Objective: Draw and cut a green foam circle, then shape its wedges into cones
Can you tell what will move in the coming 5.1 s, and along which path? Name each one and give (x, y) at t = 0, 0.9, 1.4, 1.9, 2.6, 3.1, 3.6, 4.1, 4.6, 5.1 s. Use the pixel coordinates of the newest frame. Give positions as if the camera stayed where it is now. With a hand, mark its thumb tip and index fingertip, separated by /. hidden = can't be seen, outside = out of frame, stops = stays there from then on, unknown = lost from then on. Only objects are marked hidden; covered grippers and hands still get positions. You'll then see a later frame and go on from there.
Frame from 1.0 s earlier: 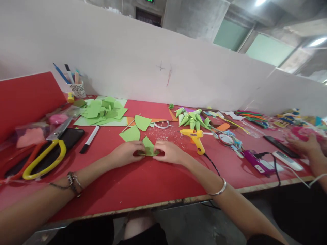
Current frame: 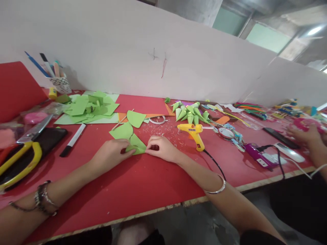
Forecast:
right hand: (146, 151)/(148, 153) (148, 150)/(148, 152) (147, 149)/(149, 152) (148, 149)/(150, 152) (148, 150)/(150, 151) (143, 152)/(150, 151) (146, 150)/(148, 150) (152, 149)/(148, 150) (152, 149)/(148, 150) (145, 155)/(143, 152)

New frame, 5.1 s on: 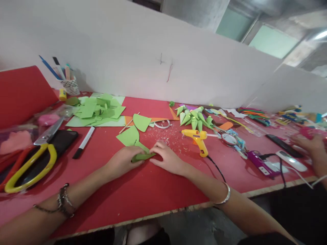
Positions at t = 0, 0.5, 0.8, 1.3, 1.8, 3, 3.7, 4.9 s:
green foam wedge: (143, 154) (146, 173) (147, 171) (147, 171) (149, 172) (138, 172) (137, 178) (156, 187)
left hand: (145, 160)/(147, 160) (146, 180)/(142, 166) (145, 179)/(143, 167) (138, 179)/(139, 165) (135, 182)/(142, 170) (182, 211)/(187, 202) (153, 207)/(149, 191) (151, 197)/(155, 175)
right hand: (152, 160)/(150, 157) (155, 181)/(157, 179) (151, 179)/(156, 177) (160, 177)/(163, 179) (170, 176)/(149, 164) (141, 164)/(136, 158) (142, 169)/(141, 163) (164, 192)/(160, 194)

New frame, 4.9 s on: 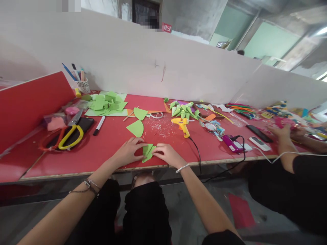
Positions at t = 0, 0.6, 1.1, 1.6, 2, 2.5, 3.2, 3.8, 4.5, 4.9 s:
left hand: (145, 157)/(148, 146) (144, 155)/(145, 155) (149, 158)/(145, 156) (146, 157)/(144, 156) (146, 158)/(144, 157) (145, 158)/(145, 157) (144, 159)/(149, 152) (140, 174)/(147, 159) (133, 181)/(145, 161) (132, 179)/(145, 162)
right hand: (153, 153)/(151, 155) (149, 152)/(150, 150) (148, 152)/(149, 150) (148, 149)/(151, 149) (146, 148)/(151, 148) (146, 147)/(149, 147) (146, 147)/(150, 148) (147, 146)/(151, 146) (145, 157)/(147, 140) (150, 148)/(151, 140)

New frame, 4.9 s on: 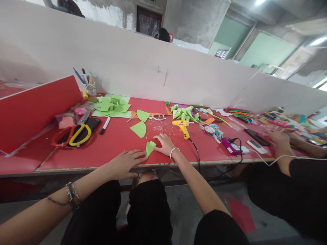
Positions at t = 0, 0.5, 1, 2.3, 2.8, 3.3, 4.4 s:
green foam wedge: (150, 148) (150, 148) (150, 148) (147, 136) hidden hidden (153, 140)
left hand: (136, 174)/(147, 159) (136, 175)/(148, 159) (147, 152)/(148, 143) (147, 135)/(145, 140) unknown
right hand: (153, 147)/(154, 139) (157, 142)/(155, 140) (152, 148)/(151, 141) (158, 134)/(155, 132) (162, 136)/(160, 138) (171, 133)/(170, 136) (160, 140)/(157, 140)

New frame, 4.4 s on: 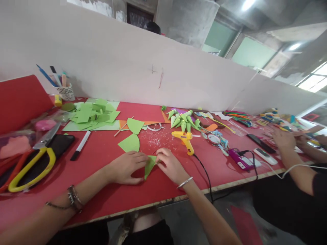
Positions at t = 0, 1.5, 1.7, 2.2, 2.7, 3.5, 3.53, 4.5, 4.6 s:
yellow hot glue gun: (185, 139) (183, 142) (173, 151) (167, 156) (167, 155) (167, 152) (167, 152) (166, 146) (166, 145)
left hand: (143, 179)/(150, 167) (138, 186)/(150, 161) (137, 185)/(150, 159) (137, 184)/(150, 161) (138, 184)/(149, 160) (135, 187)/(147, 158) (135, 187)/(147, 158) (136, 186)/(146, 161) (136, 186)/(146, 162)
right hand: (159, 163)/(155, 164) (180, 152)/(185, 148) (171, 161)/(178, 156) (170, 164)/(173, 161) (173, 163)/(174, 161) (175, 159)/(175, 157) (175, 158)/(175, 157) (174, 152)/(174, 150) (174, 151)/(174, 149)

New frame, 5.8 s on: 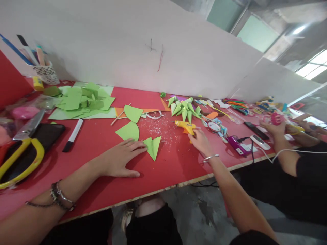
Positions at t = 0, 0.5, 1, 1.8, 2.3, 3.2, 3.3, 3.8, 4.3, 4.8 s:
yellow hot glue gun: (187, 127) (188, 129) (188, 129) (188, 129) (188, 129) (188, 130) (186, 129) (194, 120) (189, 124) (190, 126)
right hand: (190, 134)/(191, 134) (165, 151)/(156, 143) (156, 161)/(149, 148) (161, 161)/(152, 156) (161, 162)/(153, 163) (192, 134)/(192, 139) (193, 134)/(193, 138) (195, 131)/(197, 127) (192, 136)/(198, 128) (154, 147)/(155, 131)

